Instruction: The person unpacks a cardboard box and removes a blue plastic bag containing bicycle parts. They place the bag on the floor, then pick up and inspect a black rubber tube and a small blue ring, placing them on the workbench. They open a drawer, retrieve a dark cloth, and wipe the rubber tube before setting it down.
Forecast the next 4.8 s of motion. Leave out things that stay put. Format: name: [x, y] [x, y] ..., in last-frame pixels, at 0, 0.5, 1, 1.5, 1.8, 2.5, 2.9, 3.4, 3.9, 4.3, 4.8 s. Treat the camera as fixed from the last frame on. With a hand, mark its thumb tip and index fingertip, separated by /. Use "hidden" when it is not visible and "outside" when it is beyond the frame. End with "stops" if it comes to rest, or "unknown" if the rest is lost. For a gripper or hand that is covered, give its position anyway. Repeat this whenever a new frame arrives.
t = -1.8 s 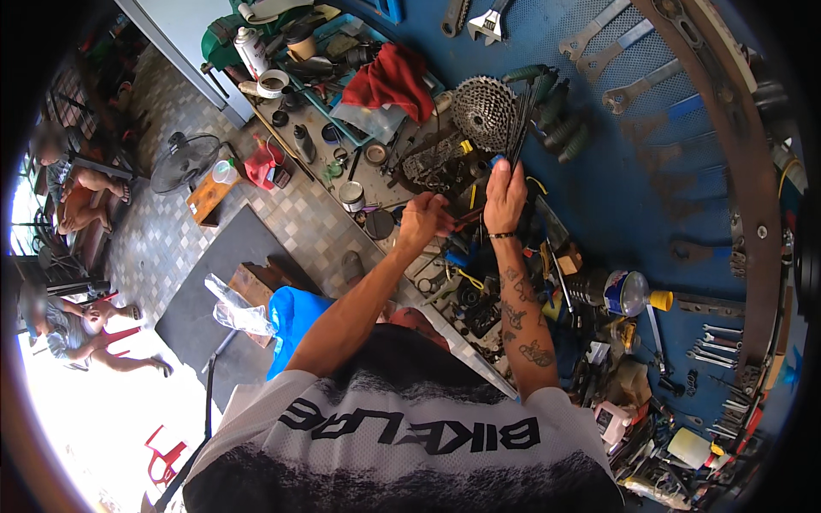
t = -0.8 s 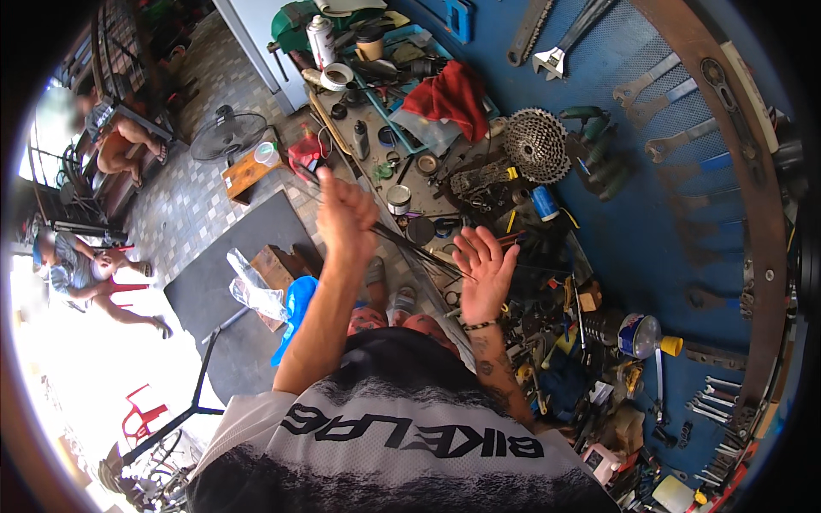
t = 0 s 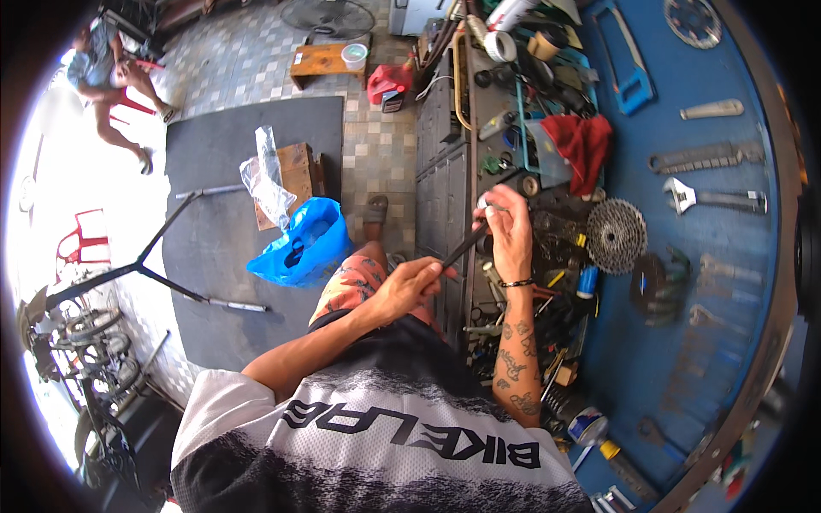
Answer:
bundle of thin black spokes: [462, 250] [441, 70] hidden hidden hidden hidden hidden hidden hidden hidden hidden
long black cable housing: hidden hidden hidden hidden [518, 259] [521, 286] [518, 304] [526, 358] [532, 362] [533, 364] [274, 383]
left hand: [438, 265]/[450, 276] [459, 85]/[458, 94] [453, 76]/[456, 72] [419, 91]/[423, 93] [411, 196]/[408, 206] [579, 232]/[569, 230] [585, 209]/[587, 211] [574, 193]/[594, 192] [597, 248]/[605, 242] [485, 186]/[471, 165] [246, 400]/[258, 394]
right hand: [492, 204]/[492, 192] [455, 195]/[460, 181] [510, 241]/[514, 236] [549, 282]/[551, 283] [510, 277]/[519, 281] [493, 334]/[497, 333] [456, 398]/[463, 397] [397, 446]/[405, 449] [372, 459]/[377, 462] [395, 493]/[397, 494] [294, 463]/[295, 464]

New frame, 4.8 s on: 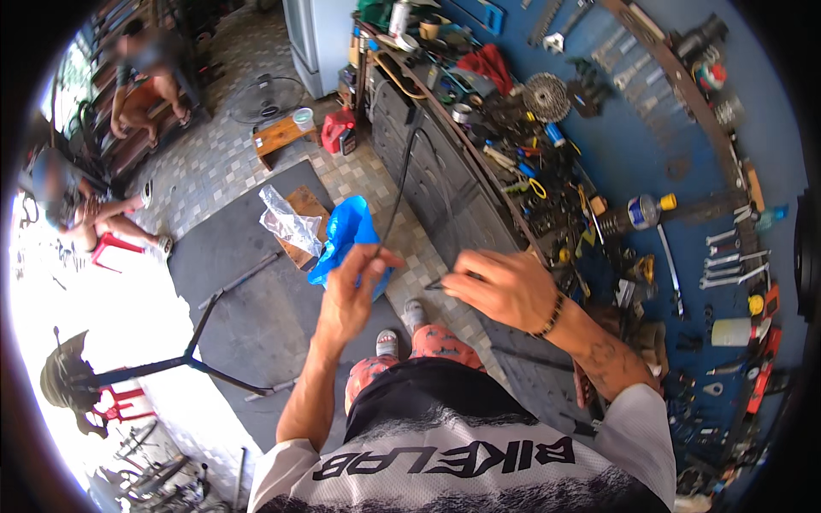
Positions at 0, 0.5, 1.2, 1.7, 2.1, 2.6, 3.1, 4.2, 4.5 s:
long black cable housing: [407, 164] [370, 263] [497, 256] [487, 278] [456, 299] [425, 311] [428, 256] [432, 304] [429, 332]
left hand: [379, 258]/[387, 252] [355, 266]/[373, 266] [364, 329]/[360, 336] [310, 374]/[308, 386] [313, 398]/[314, 417] [404, 288]/[403, 277] [318, 354]/[332, 361] [384, 302]/[411, 310] [373, 331]/[400, 342]
right hand: [457, 293]/[459, 285] [384, 256]/[390, 246] [641, 160]/[644, 161] [664, 145]/[668, 151] [605, 177]/[611, 173] [431, 279]/[441, 268] [590, 110]/[600, 118] [450, 208]/[449, 204] [490, 140]/[504, 145]

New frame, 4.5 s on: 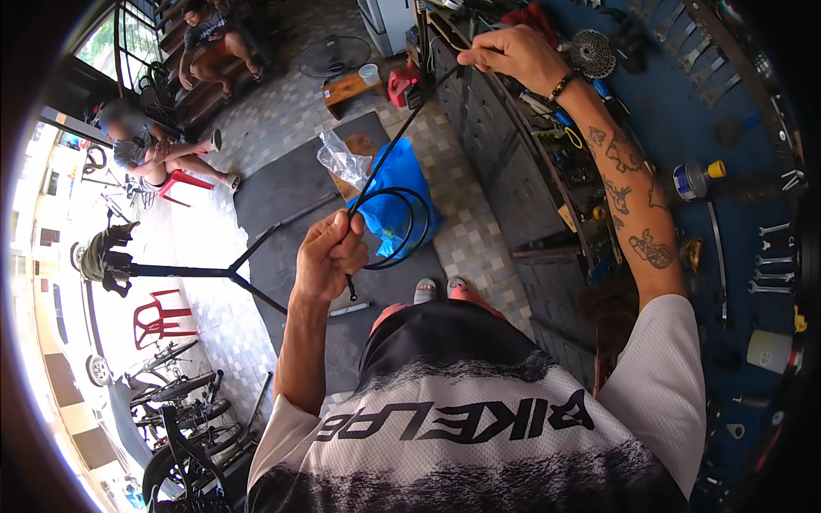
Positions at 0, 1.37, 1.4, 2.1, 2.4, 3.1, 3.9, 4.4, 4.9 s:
long black cable housing: [389, 224] [404, 233] [404, 232] [419, 237] [387, 205] [414, 230] [441, 199] [374, 189] [336, 146]
left hand: [334, 211]/[356, 225] [364, 202]/[384, 222] [365, 202]/[384, 221] [377, 205]/[391, 232] [342, 193]/[362, 214] [368, 199]/[375, 219] [400, 183]/[418, 192] [357, 178]/[372, 192] [306, 150]/[325, 157]
right hand: [466, 56]/[488, 64] [376, 208]/[394, 210] [377, 207]/[394, 209] [411, 161]/[402, 170] [418, 178]/[402, 186] [467, 181]/[466, 172] [476, 214]/[456, 206] [451, 236]/[449, 241] [378, 145]/[382, 167]

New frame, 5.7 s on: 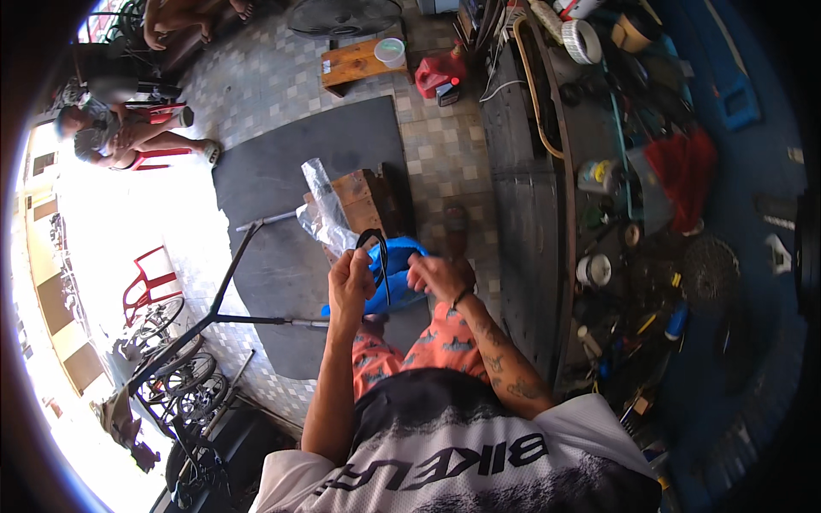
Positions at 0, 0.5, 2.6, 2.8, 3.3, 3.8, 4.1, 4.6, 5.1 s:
long black cable housing: [373, 256] [396, 192] [439, 134] [464, 140] hidden hidden hidden hidden hidden
dark plastic drawer of cables: [495, 139] [497, 134] [461, 139] [463, 139] [473, 129] [479, 128] [479, 128] [479, 128] hidden
left hand: [359, 250]/[370, 267] [391, 218]/[390, 212] [428, 141]/[431, 141] [446, 152]/[442, 153] [317, 235]/[319, 237] [289, 286]/[297, 303] [267, 299]/[272, 317] [437, 417]/[451, 400] [567, 226]/[571, 208]
right hand: [412, 259]/[413, 280] [514, 127]/[511, 126] [442, 152]/[430, 153] [441, 161]/[430, 164] [487, 159]/[490, 160] [473, 311]/[481, 313] [403, 323]/[410, 316] [487, 428]/[452, 408] [507, 471]/[505, 451]

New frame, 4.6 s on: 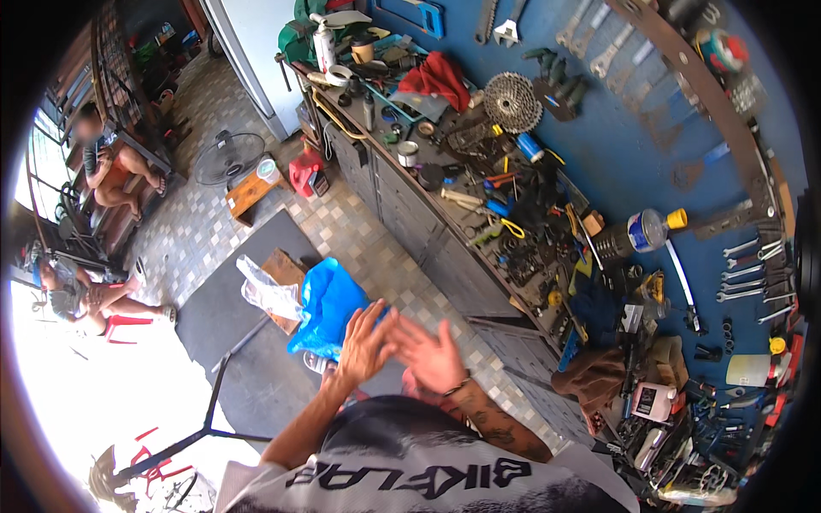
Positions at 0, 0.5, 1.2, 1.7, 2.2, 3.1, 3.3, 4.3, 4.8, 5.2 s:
black spacer ring: hidden hidden hidden [392, 141] [392, 141] [384, 141] [374, 160] [389, 224] [390, 235] [394, 237]
black spacer ring: hidden hidden [397, 128] [397, 128] [397, 128] [399, 123] [379, 153] [391, 227] [393, 238] [395, 239]
small blue ring: hidden hidden hidden hidden hidden hidden hidden [448, 174] [448, 183] [465, 176]
left hand: [396, 343]/[393, 314] [381, 153]/[378, 145] [391, 141]/[384, 138] [385, 139]/[380, 138] [320, 312]/[319, 315] [385, 144]/[385, 143] [367, 146]/[375, 148] [392, 204]/[393, 217] [390, 215]/[395, 230] [398, 218]/[404, 234]
right hand: [448, 322]/[400, 322] [528, 368]/[509, 356] [476, 264]/[465, 260] [445, 177]/[439, 177] [502, 192]/[502, 194] [397, 126]/[398, 128] [389, 136]/[393, 132] [450, 177]/[452, 164] [452, 193]/[456, 185] [462, 185]/[469, 181]

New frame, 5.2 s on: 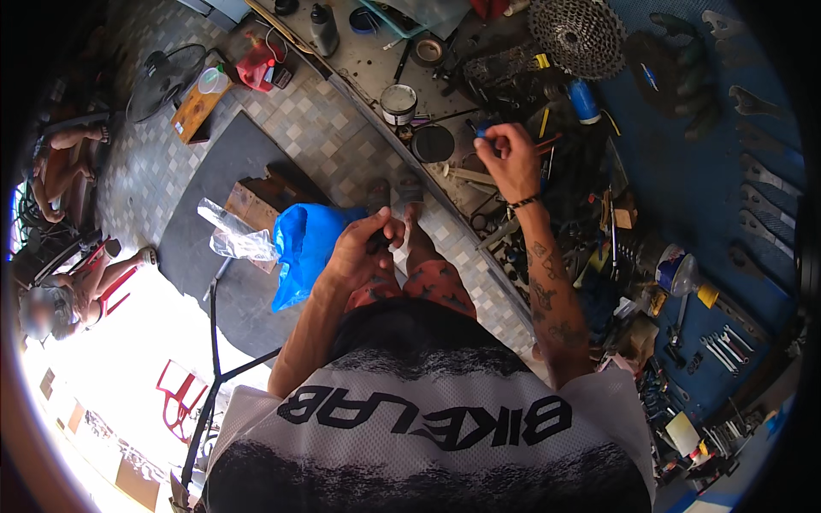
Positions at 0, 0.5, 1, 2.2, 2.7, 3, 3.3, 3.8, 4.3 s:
small blue ring: [484, 131] [487, 163] [464, 163] hidden hidden [495, 367] [486, 369] [520, 326] [478, 342]
left hand: [383, 209]/[391, 231] [458, 211]/[450, 175] [438, 225]/[432, 197] [442, 91]/[425, 67] [438, 111]/[415, 88] [446, 128]/[444, 117] [459, 151]/[458, 139] [459, 152]/[454, 142] [440, 136]/[431, 126]
right hand: [478, 144]/[489, 139] [482, 177]/[491, 170] [464, 177]/[469, 170] [498, 390]/[498, 387] [481, 382]/[480, 381] [493, 370]/[493, 370] [483, 371]/[485, 371] [519, 335]/[520, 325] [489, 342]/[484, 331]

